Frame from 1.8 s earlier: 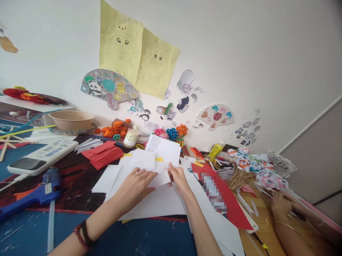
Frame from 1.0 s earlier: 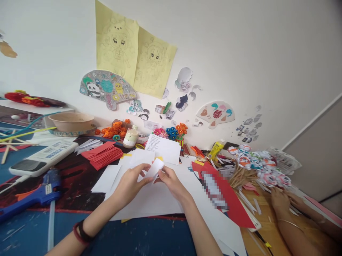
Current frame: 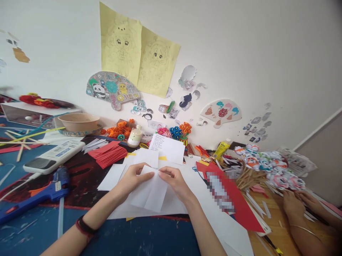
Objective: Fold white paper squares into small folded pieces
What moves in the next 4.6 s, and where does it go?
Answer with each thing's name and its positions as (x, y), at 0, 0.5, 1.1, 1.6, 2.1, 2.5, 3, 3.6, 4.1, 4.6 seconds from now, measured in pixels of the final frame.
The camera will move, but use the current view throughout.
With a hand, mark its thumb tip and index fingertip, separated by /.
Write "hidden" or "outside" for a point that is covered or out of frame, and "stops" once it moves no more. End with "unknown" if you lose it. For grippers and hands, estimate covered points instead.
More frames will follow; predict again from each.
white creased paper sheet: (151, 190) (152, 199) (151, 198) (151, 202) (154, 188) (154, 190) (154, 183) (154, 183) (154, 178) (155, 173)
left hand: (156, 171)/(155, 172) (157, 174)/(156, 179) (156, 175)/(157, 179) (156, 173)/(158, 177) (153, 170)/(150, 175) (150, 171)/(149, 177) (148, 169)/(147, 175) (148, 168)/(139, 179) (151, 171)/(148, 177) (151, 172)/(148, 179)
right hand: (161, 173)/(157, 173) (159, 176)/(157, 180) (159, 177)/(157, 181) (160, 175)/(158, 178) (164, 171)/(163, 174) (161, 175)/(161, 177) (162, 172)/(162, 175) (162, 173)/(160, 171) stops

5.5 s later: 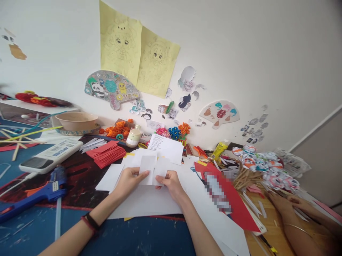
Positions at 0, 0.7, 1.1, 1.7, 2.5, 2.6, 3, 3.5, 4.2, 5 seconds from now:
white creased paper sheet: (152, 171) (151, 172) (152, 170) (149, 168) (143, 169) (141, 166) (151, 171) (152, 169) (153, 170) (103, 180)
left hand: (149, 172)/(148, 178) (151, 173)/(150, 178) (151, 172)/(150, 178) (152, 174)/(151, 178) (150, 173)/(145, 178) (148, 171)/(144, 175) (153, 175)/(145, 183) (148, 169)/(144, 178) (150, 174)/(144, 179) (110, 168)/(105, 173)
right hand: (157, 177)/(155, 178) (157, 176)/(154, 170) (156, 176)/(153, 175) (157, 175)/(155, 178) (160, 174)/(160, 178) (162, 172)/(162, 176) (161, 171)/(156, 186) (153, 176)/(155, 184) (154, 176)/(155, 183) (154, 178)/(152, 171)

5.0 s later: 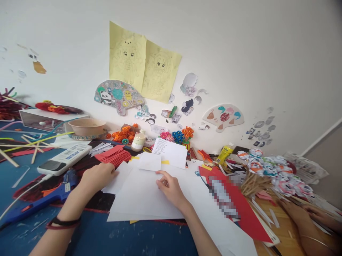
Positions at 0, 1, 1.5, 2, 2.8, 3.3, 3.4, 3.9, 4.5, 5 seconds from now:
white paper square: (150, 161) (160, 158) (166, 168) (162, 172) (166, 165) (159, 174) (160, 175) (160, 176) (160, 177) (165, 172)
left hand: (117, 170)/(112, 175) (153, 159)/(154, 160) (156, 162)/(158, 160) (159, 168)/(163, 165) (159, 186)/(168, 165) (163, 167)/(163, 165) (163, 167)/(163, 168) (163, 167)/(163, 169) (162, 167)/(161, 171) (165, 178)/(164, 180)
right hand: (159, 181)/(157, 174) (167, 171)/(166, 167) (169, 170)/(167, 174) (169, 171)/(168, 174) (167, 170)/(162, 171) (167, 172)/(164, 178) (166, 172)/(163, 178) (169, 170)/(166, 174) (169, 170)/(165, 176) (169, 171)/(168, 181)

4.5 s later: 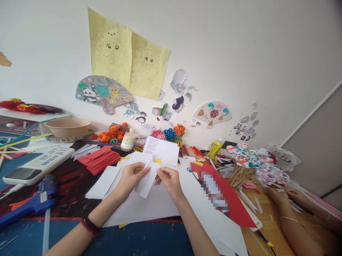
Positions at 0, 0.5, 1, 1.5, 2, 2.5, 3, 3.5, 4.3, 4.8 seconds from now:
white paper square: (148, 178) (154, 172) (155, 171) (157, 170) (153, 172) (151, 174) (147, 177) (144, 181) (145, 184) (146, 195)
left hand: (151, 167)/(151, 171) (155, 178)/(154, 180) (155, 177)/(151, 183) (152, 173)/(147, 183) (149, 173)/(145, 179) (149, 170)/(145, 177) (147, 168)/(146, 173) (144, 166)/(145, 170) (146, 166)/(145, 172) (148, 174)/(147, 180)
right hand: (159, 169)/(155, 176) (159, 171)/(158, 181) (161, 169)/(160, 179) (162, 168)/(162, 179) (158, 171)/(157, 182) (156, 173)/(155, 183) (152, 175)/(152, 186) (148, 180)/(148, 190) (150, 178)/(150, 189) (154, 174)/(150, 178)

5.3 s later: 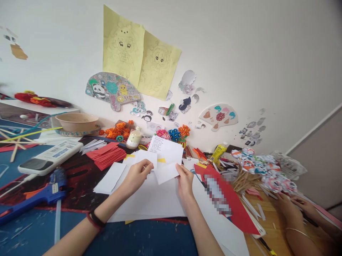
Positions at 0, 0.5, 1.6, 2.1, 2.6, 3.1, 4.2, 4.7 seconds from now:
white paper square: (166, 171) (160, 171) (139, 153) (166, 168) (164, 172) (165, 167) (168, 178) (158, 197)
left hand: (152, 167)/(153, 172) (150, 161)/(149, 164) (131, 150)/(127, 151) (160, 175)/(158, 166) (156, 167)/(158, 170) (159, 174)/(162, 165) (161, 175)/(160, 182) (157, 178)/(157, 181)
right hand: (178, 165)/(176, 169) (169, 170)/(168, 175) (160, 177)/(156, 179) (164, 172)/(166, 161) (168, 170)/(167, 163) (163, 173)/(161, 167) (175, 167)/(175, 170) (160, 184)/(158, 186)

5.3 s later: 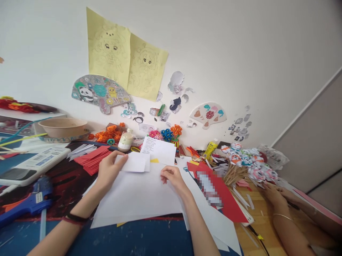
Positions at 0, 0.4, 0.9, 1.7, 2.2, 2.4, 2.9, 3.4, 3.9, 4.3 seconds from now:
white paper square: (134, 163) (151, 178) (159, 178) (155, 175) (156, 170) (154, 175) (152, 179) (148, 187) (144, 193) (149, 180)
left hand: (129, 157)/(128, 158) (147, 174)/(145, 178) (148, 178)/(148, 185) (151, 173)/(152, 178) (148, 174)/(150, 167) (144, 172)/(146, 166) (146, 171)/(146, 174) (147, 171)/(148, 170) (150, 174)/(149, 175) (149, 175)/(151, 171)
right hand: (161, 173)/(160, 176) (157, 171)/(157, 178) (165, 166)/(165, 174) (156, 176)/(152, 167) (156, 171)/(153, 168) (158, 169)/(154, 167) (156, 172)/(153, 167) (154, 176)/(151, 174) (154, 176)/(152, 177) (156, 172)/(153, 174)

